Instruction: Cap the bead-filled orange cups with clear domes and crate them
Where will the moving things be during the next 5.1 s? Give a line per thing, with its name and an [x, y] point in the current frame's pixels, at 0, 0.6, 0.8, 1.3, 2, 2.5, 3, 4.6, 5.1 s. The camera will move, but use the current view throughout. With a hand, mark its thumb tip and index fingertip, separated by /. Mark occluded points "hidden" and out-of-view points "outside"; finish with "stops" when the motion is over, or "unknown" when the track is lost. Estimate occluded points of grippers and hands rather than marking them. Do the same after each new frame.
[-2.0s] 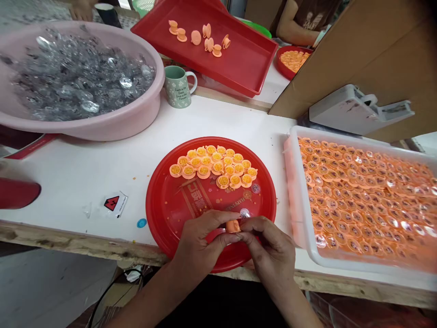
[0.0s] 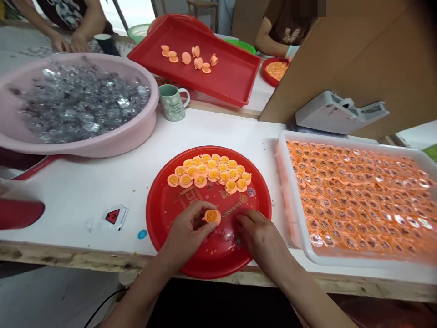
orange bead-filled cup: [212, 217] [208, 218] [201, 216] [206, 221] [219, 227] [221, 231] [221, 228] [336, 183] hidden
orange bead-filled cup: [173, 180] [173, 180] [173, 180] [173, 180] [173, 180] [173, 180] [173, 180] hidden [179, 200]
clear plastic dome: hidden [225, 220] [225, 220] [232, 221] [228, 231] [220, 231] [219, 233] [338, 181] hidden
left hand: [215, 220]/[217, 212] [216, 222]/[215, 212] [210, 219]/[210, 209] [213, 228]/[213, 213] [222, 234]/[224, 217] [221, 236]/[232, 223] [221, 235]/[227, 218] unknown
right hand: [244, 226]/[235, 227] [247, 215]/[242, 213] [236, 223]/[228, 219] [237, 221]/[233, 211] [232, 230]/[232, 228] [234, 228]/[229, 231] [234, 236]/[230, 236] [332, 177]/[337, 187] [288, 206]/[280, 205]

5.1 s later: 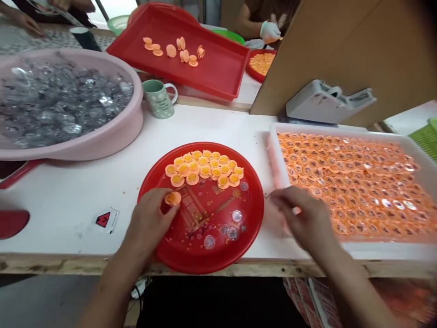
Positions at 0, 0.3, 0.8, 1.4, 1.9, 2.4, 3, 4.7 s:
orange bead-filled cup: [173, 199] [190, 212] [186, 215] [204, 221] [211, 222] [208, 218] [212, 219] [344, 169]
clear plastic dome: [210, 241] [207, 249] [207, 226] [215, 231] [216, 223] [213, 223] [215, 226] [341, 169]
left hand: [177, 199]/[177, 192] [192, 217]/[193, 207] [189, 220]/[190, 208] [210, 230]/[209, 218] [211, 231]/[217, 212] [211, 227]/[210, 224] [212, 226]/[212, 214] [186, 182]/[183, 179]
right hand: [280, 198]/[273, 197] [212, 245]/[207, 253] [211, 231]/[200, 229] [213, 229]/[219, 231] [216, 220]/[223, 223] [216, 225]/[218, 228] [224, 226]/[222, 225] [339, 164]/[340, 168]

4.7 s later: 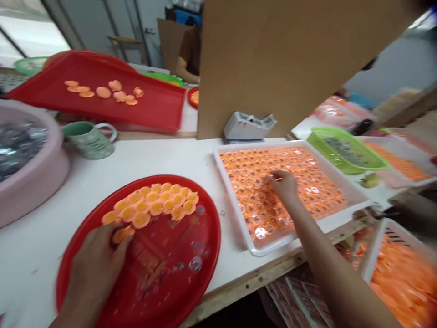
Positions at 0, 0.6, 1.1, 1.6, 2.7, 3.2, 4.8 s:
orange bead-filled cup: [124, 235] [138, 263] [160, 274] [163, 275] [171, 279] [163, 282] [271, 180]
clear plastic dome: [197, 246] [187, 253] [176, 261] [171, 269] [171, 280] [161, 290] [271, 179]
left hand: [129, 232]/[127, 229] [138, 264]/[143, 260] [167, 278]/[159, 273] [170, 284]/[160, 276] [166, 287]/[178, 258] [157, 292]/[167, 265] unknown
right hand: [267, 175]/[269, 177] [198, 250]/[195, 254] [175, 258]/[179, 246] [162, 281]/[166, 262] [177, 273]/[170, 277] [176, 281]/[163, 291] [274, 169]/[277, 176]

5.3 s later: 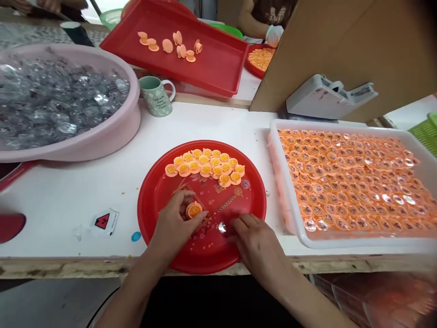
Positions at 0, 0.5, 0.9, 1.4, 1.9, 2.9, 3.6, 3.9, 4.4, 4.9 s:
orange bead-filled cup: [194, 210] [189, 220] [199, 220] [196, 221] [197, 223] [205, 223] [213, 228] [211, 225] [211, 228] [255, 205]
clear plastic dome: [232, 217] [228, 213] [228, 215] [224, 216] [227, 219] [224, 225] [223, 231] [221, 232] [219, 236] [250, 216]
left hand: [203, 210]/[196, 200] [203, 221]/[201, 211] [210, 225]/[208, 212] [206, 229]/[207, 213] [206, 230]/[207, 213] [213, 231]/[213, 213] [216, 235]/[228, 220] [215, 232]/[222, 215] [206, 230]/[219, 219] [223, 210]/[226, 200]
right hand: [236, 234]/[230, 236] [228, 222]/[222, 224] [227, 212]/[229, 214] [221, 215]/[219, 206] [220, 218]/[224, 212] [217, 220]/[220, 218] [227, 228]/[218, 234] [222, 227]/[220, 228] [225, 230]/[217, 222] [265, 207]/[262, 204]

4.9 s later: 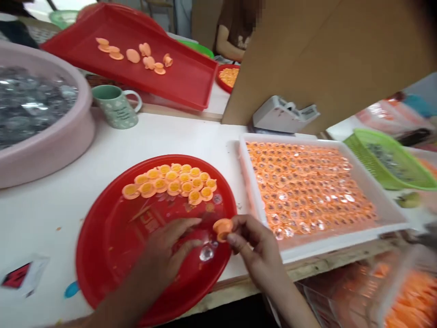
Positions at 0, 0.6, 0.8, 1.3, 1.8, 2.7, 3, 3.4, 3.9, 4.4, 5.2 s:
orange bead-filled cup: [223, 229] [306, 179] [300, 177] hidden hidden hidden hidden hidden hidden hidden hidden
orange bead-filled cup: [195, 197] [195, 197] [195, 197] [195, 197] [192, 219] [142, 238] [126, 242] [131, 247] [158, 251] [169, 252] [181, 270]
clear plastic dome: [223, 236] [305, 177] [300, 177] hidden hidden hidden hidden hidden hidden hidden hidden
clear plastic dome: hidden hidden hidden hidden hidden hidden hidden [154, 264] [174, 258] [178, 250] [173, 268]
left hand: [190, 237]/[195, 223] [190, 196]/[191, 194] [190, 197]/[190, 198] [189, 204]/[193, 198] [184, 223]/[190, 227] [142, 246]/[141, 234] [121, 250]/[121, 236] [124, 256]/[126, 241] [154, 262]/[158, 249] [166, 261]/[171, 249] [180, 276]/[186, 268]
right hand: [233, 229]/[231, 225] [310, 171]/[310, 172] [307, 171]/[307, 174] [262, 200]/[259, 200] [209, 253]/[203, 258] [189, 261]/[183, 269] [150, 281]/[135, 295] [152, 275]/[154, 264] [173, 263]/[176, 253] [179, 252]/[180, 239] [188, 262]/[173, 274]

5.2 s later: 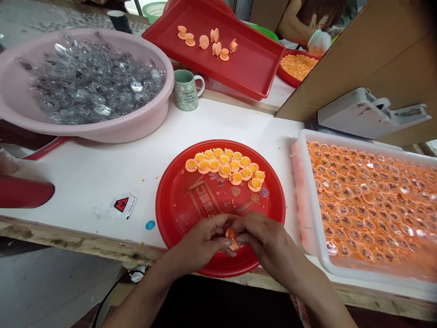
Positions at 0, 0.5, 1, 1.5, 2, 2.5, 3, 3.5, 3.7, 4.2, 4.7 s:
orange bead-filled cup: [231, 239] [232, 231] [232, 225] [237, 223] [237, 226] [237, 227] [236, 223] [235, 218] [234, 221] [230, 223] [236, 222]
clear plastic dome: [232, 234] [234, 231] [234, 228] [237, 229] [237, 231] [237, 232] [236, 229] [236, 224] [236, 226] [234, 221] [237, 229]
left hand: [240, 242]/[245, 238] [237, 225]/[242, 222] [243, 237]/[246, 227] [242, 233]/[244, 213] [243, 231]/[246, 221] [242, 231]/[245, 220] [239, 229]/[240, 218] [237, 227]/[238, 210] [235, 229]/[239, 216] [240, 228]/[237, 219] [240, 235]/[239, 219]
right hand: [243, 234]/[231, 238] [242, 230]/[233, 232] [247, 227]/[236, 223] [250, 230]/[245, 232] [247, 231]/[245, 234] [247, 231]/[245, 235] [245, 232]/[242, 223] [241, 224]/[238, 219] [241, 224]/[239, 222] [239, 220]/[235, 219] [244, 230]/[241, 220]

